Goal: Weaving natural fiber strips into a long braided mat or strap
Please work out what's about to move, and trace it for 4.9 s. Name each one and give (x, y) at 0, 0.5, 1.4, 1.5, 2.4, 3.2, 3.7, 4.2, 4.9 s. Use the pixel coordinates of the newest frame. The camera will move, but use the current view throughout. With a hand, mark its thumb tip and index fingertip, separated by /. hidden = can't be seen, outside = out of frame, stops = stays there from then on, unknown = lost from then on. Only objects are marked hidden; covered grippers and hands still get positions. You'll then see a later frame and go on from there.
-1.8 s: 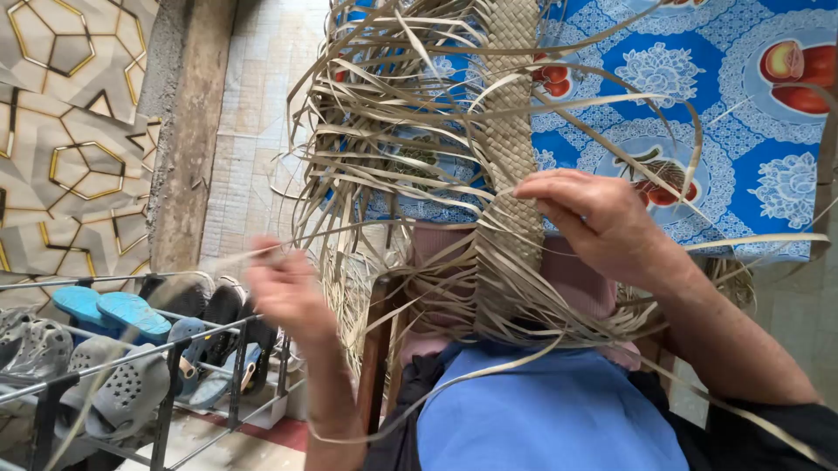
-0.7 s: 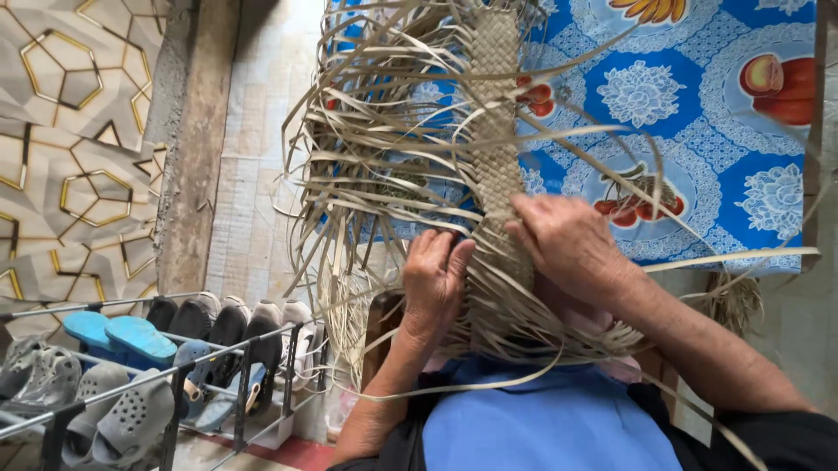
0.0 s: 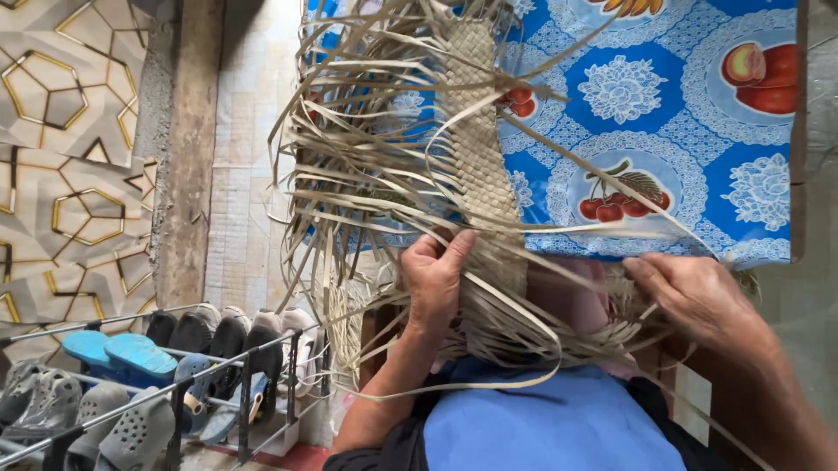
woven fiber strap with loose strips: (486, 183) (494, 189) (537, 193) (540, 190) (521, 193) (508, 168) (491, 175) stops
left hand: (469, 232)/(467, 232) (489, 248)/(488, 254) (532, 228)/(477, 169) (505, 219)/(462, 197) (521, 253)/(516, 232) (492, 227)/(485, 229) (468, 252)/(464, 255) (267, 360)/(191, 366) (441, 311)/(415, 332)
right hand: (630, 264)/(645, 299) (780, 119)/(779, 106) (545, 211)/(561, 198) (546, 208)/(559, 196) (506, 255)/(519, 205) (502, 227)/(497, 225) (495, 244)/(490, 237) (486, 238)/(482, 238) (527, 184)/(522, 163)

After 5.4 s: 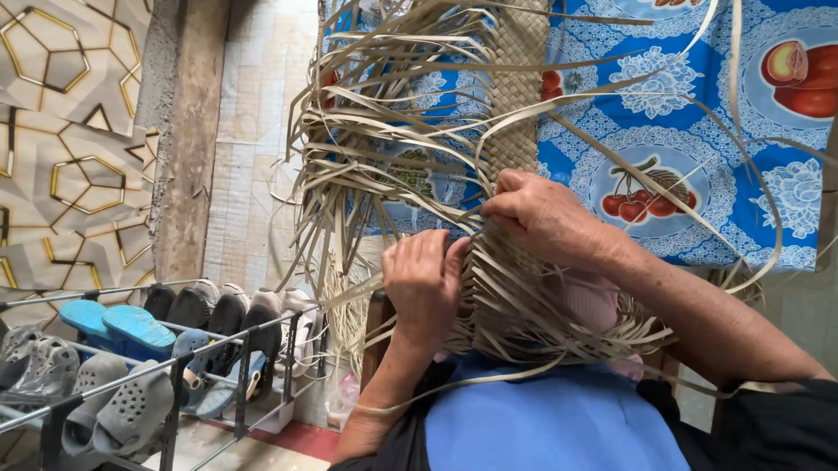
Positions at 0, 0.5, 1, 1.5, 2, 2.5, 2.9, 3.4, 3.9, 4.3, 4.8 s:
woven fiber strap with loose strips: (512, 160) (512, 152) (508, 176) (511, 176) (522, 179) (526, 179) (529, 178) (540, 174) (538, 175) (537, 174) (526, 169)
left hand: (471, 243)/(451, 234) (480, 240)/(475, 241) (467, 249)/(464, 259) (470, 259)/(471, 263) (480, 256)/(476, 263) (487, 253)/(482, 260) (488, 251)/(485, 259) (490, 253)/(487, 259) (486, 250)/(490, 247) (485, 246)/(490, 256) (492, 246)/(492, 254)
right hand: (494, 218)/(493, 216) (439, 216)/(475, 223) (528, 163)/(536, 152) (551, 174)/(551, 176) (512, 219)/(513, 204) (514, 238)/(517, 209) (508, 236)/(512, 209) (507, 232)/(508, 207) (503, 236)/(506, 202) (499, 236)/(503, 202) (511, 218)/(512, 221)

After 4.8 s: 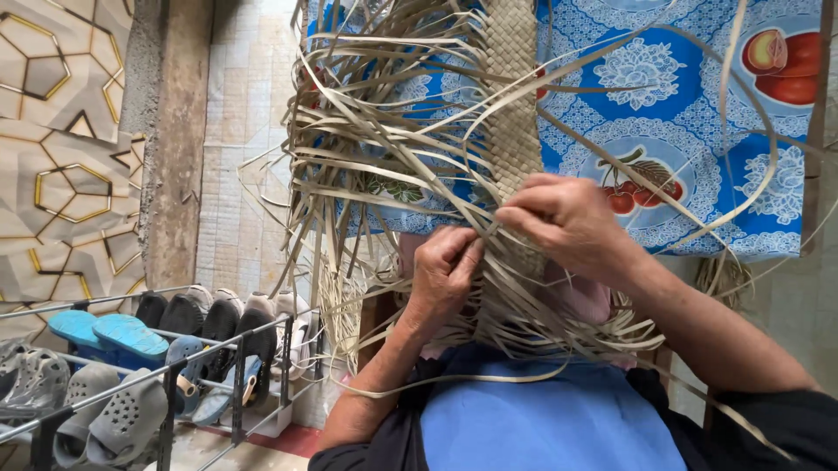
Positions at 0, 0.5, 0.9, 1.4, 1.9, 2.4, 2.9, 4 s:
right hand: (499, 209)/(501, 212) (490, 267)/(494, 265) (507, 255)/(526, 256) (509, 236)/(486, 235) (483, 222)/(481, 225) (498, 254)/(494, 248) (513, 248)/(530, 253) (512, 250)/(514, 258)

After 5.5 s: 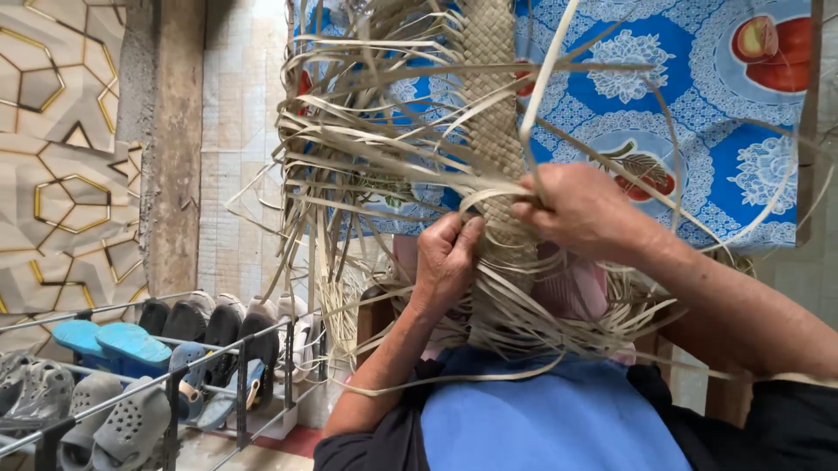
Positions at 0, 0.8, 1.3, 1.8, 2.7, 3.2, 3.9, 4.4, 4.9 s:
woven fiber strap with loose strips: (498, 160) (493, 157) (497, 155) (492, 160) (477, 151) (495, 153) (499, 166) (496, 168) (494, 153)
left hand: (478, 219)/(476, 240) (479, 224)/(472, 240) (490, 226)/(484, 237) (475, 214)/(477, 232) (462, 179)/(463, 169) (497, 207)/(493, 194) (358, 113)/(362, 107) (464, 230)/(450, 248) (483, 228)/(463, 247)
right hand: (511, 210)/(519, 217) (491, 206)/(487, 208) (487, 206)/(491, 203) (522, 256)/(528, 257) (553, 290)/(550, 287) (595, 289)/(577, 286) (563, 304)/(553, 308) (532, 244)/(519, 235) (480, 213)/(478, 211)

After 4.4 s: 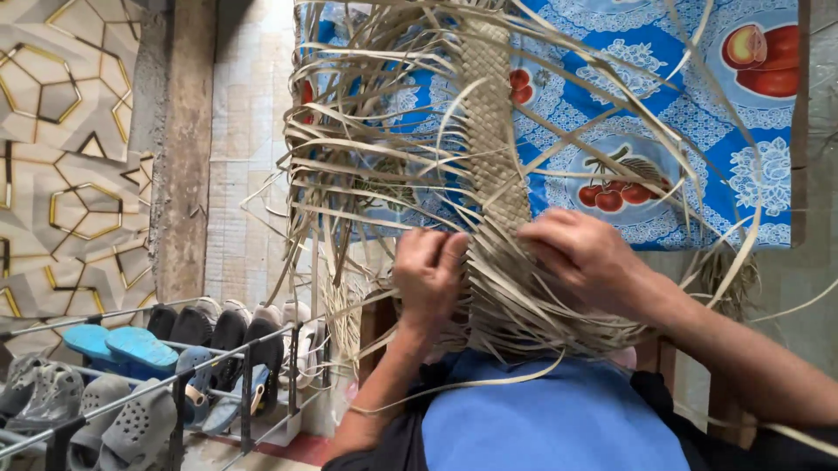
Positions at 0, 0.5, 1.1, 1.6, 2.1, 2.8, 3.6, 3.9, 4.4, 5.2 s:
woven fiber strap with loose strips: (495, 173) (493, 159) (492, 157) (484, 162) (489, 159) (492, 176) (523, 183) (533, 159) (509, 228) (504, 203)
left hand: (464, 232)/(451, 251) (482, 231)/(463, 250) (477, 226)/(472, 202) (229, 398)/(222, 406) (476, 233)/(444, 236) (463, 245)/(461, 253) (481, 249)/(473, 250) (482, 379)/(466, 380) (477, 320)/(485, 321) (469, 316)/(446, 302)
right hand: (530, 247)/(518, 237) (480, 218)/(478, 215) (487, 216)/(482, 208) (484, 219)/(471, 219) (490, 225)/(491, 196) (528, 202)/(532, 192) (509, 233)/(505, 211) (507, 189)/(514, 171) (520, 342)/(509, 306) (480, 281)/(489, 269)

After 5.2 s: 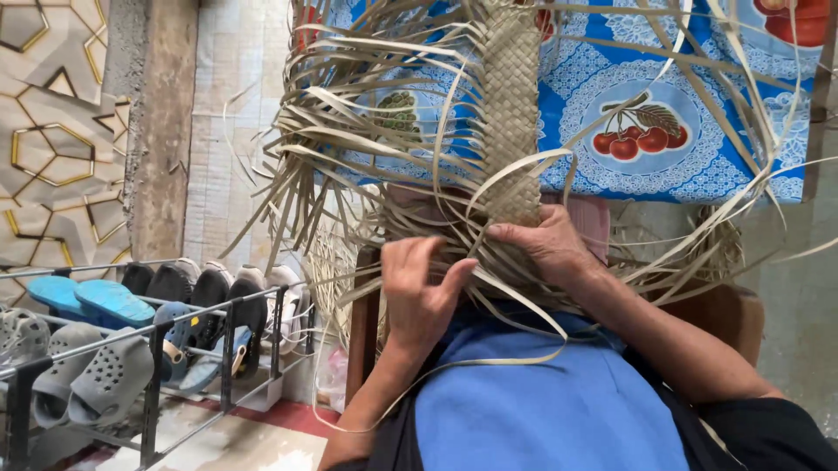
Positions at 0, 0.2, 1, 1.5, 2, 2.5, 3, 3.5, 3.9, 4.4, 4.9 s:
woven fiber strap with loose strips: (511, 150) (499, 149) (557, 145) (551, 137) (548, 144) (549, 148) (550, 145) (551, 144) (545, 144) (539, 147) (539, 150)
left hand: (470, 263)/(446, 249) (478, 245)/(463, 255) (512, 212)/(506, 217) (490, 220)/(480, 224) (500, 230)/(492, 235) (502, 228)/(495, 237) (498, 233)/(503, 231) (503, 236)/(495, 241) (501, 231)/(495, 237) (497, 230)/(500, 232) (497, 229)/(498, 230)
right hand: (481, 232)/(490, 221) (513, 220)/(512, 213) (580, 132)/(599, 107) (531, 210)/(535, 193) (515, 223)/(519, 194) (513, 233)/(515, 201) (506, 226)/(510, 194) (507, 224)/(515, 193) (528, 221)/(529, 225) (502, 256)/(498, 255) (515, 261)/(514, 262)

